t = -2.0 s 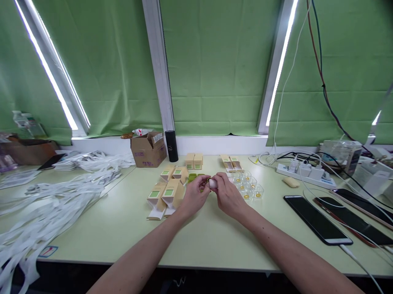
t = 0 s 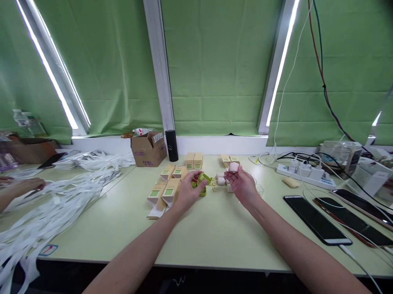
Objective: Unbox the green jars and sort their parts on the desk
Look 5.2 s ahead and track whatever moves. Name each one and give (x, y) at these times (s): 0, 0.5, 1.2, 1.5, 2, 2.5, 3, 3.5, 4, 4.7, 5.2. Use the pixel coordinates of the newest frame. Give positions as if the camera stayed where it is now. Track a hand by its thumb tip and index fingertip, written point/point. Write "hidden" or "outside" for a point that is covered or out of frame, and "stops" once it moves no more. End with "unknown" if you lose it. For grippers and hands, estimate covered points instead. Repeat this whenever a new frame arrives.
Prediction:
pale pink inner jar: (233, 167) (228, 169) (226, 174) (221, 181) (220, 185) stops
green hinged jar shell: (201, 179) (202, 177) (201, 178) (201, 178) (201, 178) (201, 178) (201, 178) (202, 177) (207, 177) (213, 182) (215, 182)
left hand: (207, 180)/(203, 174) (206, 179)/(202, 171) (205, 179)/(201, 170) (205, 179)/(201, 170) (205, 179)/(201, 170) (204, 179)/(201, 171) (205, 179)/(201, 171) (207, 182)/(201, 171) (205, 177)/(205, 182) (211, 182)/(213, 197) (210, 184)/(210, 180)
right hand: (238, 165)/(231, 169) (231, 169)/(228, 169) (224, 178)/(223, 168) (226, 187)/(218, 178) (226, 189)/(221, 185) (226, 189)/(222, 187) (226, 190)/(222, 186) (222, 185)/(217, 180) (215, 192)/(212, 175) (214, 190)/(215, 174) (215, 189)/(214, 177)

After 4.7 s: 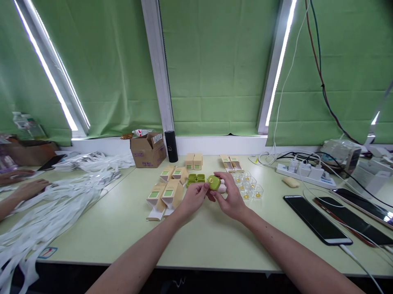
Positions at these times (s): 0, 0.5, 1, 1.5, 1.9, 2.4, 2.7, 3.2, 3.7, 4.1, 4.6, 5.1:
left hand: (211, 182)/(213, 198) (210, 185)/(210, 181) (207, 185)/(209, 183) (208, 186)/(208, 188) (209, 187)/(209, 178) (211, 188)/(211, 177) (211, 188)/(210, 177) (211, 191)/(212, 181) (212, 191)/(214, 182) (212, 190)/(214, 181) (211, 189)/(213, 179) (209, 188)/(211, 178)
right hand: (214, 191)/(214, 174) (215, 190)/(214, 178) (215, 190)/(212, 178) (214, 193)/(210, 180) (214, 189)/(211, 176) (213, 190)/(212, 172) (217, 187)/(215, 178) (218, 187)/(211, 185) (219, 185)/(214, 187) stops

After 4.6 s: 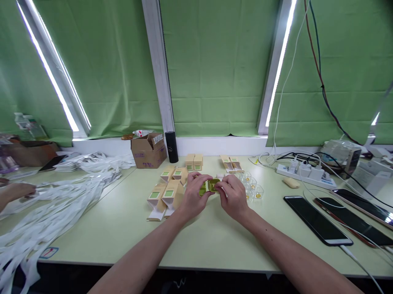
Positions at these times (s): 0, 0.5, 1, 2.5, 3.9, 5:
green hinged jar shell: (209, 186) (208, 185) (202, 179) (193, 169) (190, 193) (191, 191)
left hand: (211, 189)/(213, 180) (209, 188)/(211, 178) (202, 183)/(202, 172) (190, 169)/(192, 172) (190, 189)/(185, 195) (189, 195)/(189, 198)
right hand: (220, 185)/(215, 188) (219, 185)/(216, 188) (221, 184)/(217, 186) (216, 206)/(214, 209) (216, 206)/(217, 212) (209, 209)/(206, 203)

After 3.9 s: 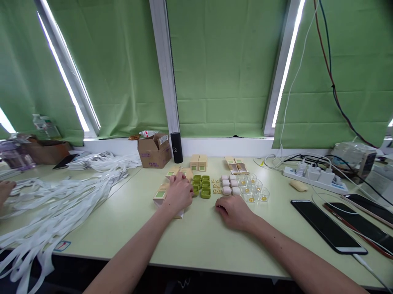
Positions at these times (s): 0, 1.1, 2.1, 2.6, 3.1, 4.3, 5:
small kraft box with green label: (193, 164) (193, 164) (193, 164) (195, 164) (197, 164) (221, 186) (218, 183)
left hand: (195, 189)/(190, 195) (194, 195)/(193, 198) (193, 172)/(196, 169) (201, 167)/(201, 158) (205, 168)/(205, 163) (212, 180)/(209, 179) (218, 186)/(218, 179)
right hand: (220, 208)/(221, 213) (214, 210)/(210, 203) (215, 211)/(213, 210) (215, 211)/(213, 209) (215, 211)/(213, 209) (214, 197)/(224, 180) (227, 187)/(230, 175)

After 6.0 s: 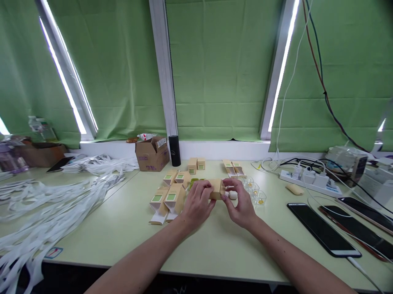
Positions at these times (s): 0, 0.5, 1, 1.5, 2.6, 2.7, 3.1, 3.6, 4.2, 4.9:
small kraft box with green label: (214, 189) (214, 188) (216, 189) (219, 189) (216, 190) (216, 190) (214, 187) (211, 186) (204, 180) (201, 176)
green jar with gold ring: hidden hidden hidden hidden hidden hidden (226, 185) (227, 200) (226, 197) (225, 202)
clear plastic jar cover: hidden hidden hidden hidden hidden hidden hidden (226, 205) (224, 205) (218, 212)
left hand: (212, 196)/(215, 191) (212, 195)/(216, 189) (211, 197)/(215, 185) (213, 198)/(218, 188) (211, 197)/(220, 181) (212, 197)/(220, 181) (209, 193)/(214, 177) (206, 192)/(212, 176) (198, 187)/(205, 170) (201, 185)/(197, 167)
right hand: (224, 195)/(224, 182) (224, 194)/(225, 181) (231, 188)/(231, 178) (239, 181)/(241, 171) (221, 190)/(220, 190) (221, 190)/(221, 192) (231, 181)/(231, 184) (227, 187)/(230, 192) (226, 187)/(229, 190) (224, 194)/(223, 197)

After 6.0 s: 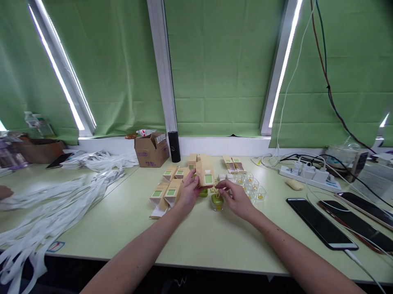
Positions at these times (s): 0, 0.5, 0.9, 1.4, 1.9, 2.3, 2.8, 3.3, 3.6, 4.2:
small kraft box with green label: (206, 174) (211, 178) (219, 179) (221, 176) (223, 172) (221, 164) (218, 166) (219, 168) (219, 170) (219, 171)
left hand: (201, 175)/(200, 168) (205, 179)/(208, 172) (209, 182)/(212, 173) (216, 187)/(215, 172) (218, 181)/(218, 169) (219, 171)/(217, 162) (214, 180)/(213, 164) (217, 177)/(214, 168) (213, 176)/(212, 168) (218, 182)/(211, 168)
right hand: (221, 190)/(217, 189) (222, 184)/(217, 178) (225, 181)/(219, 178) (226, 178)/(223, 176) (225, 176)/(224, 173) (223, 167)/(222, 166) (223, 164)/(219, 171) (224, 168)/(219, 170) stops

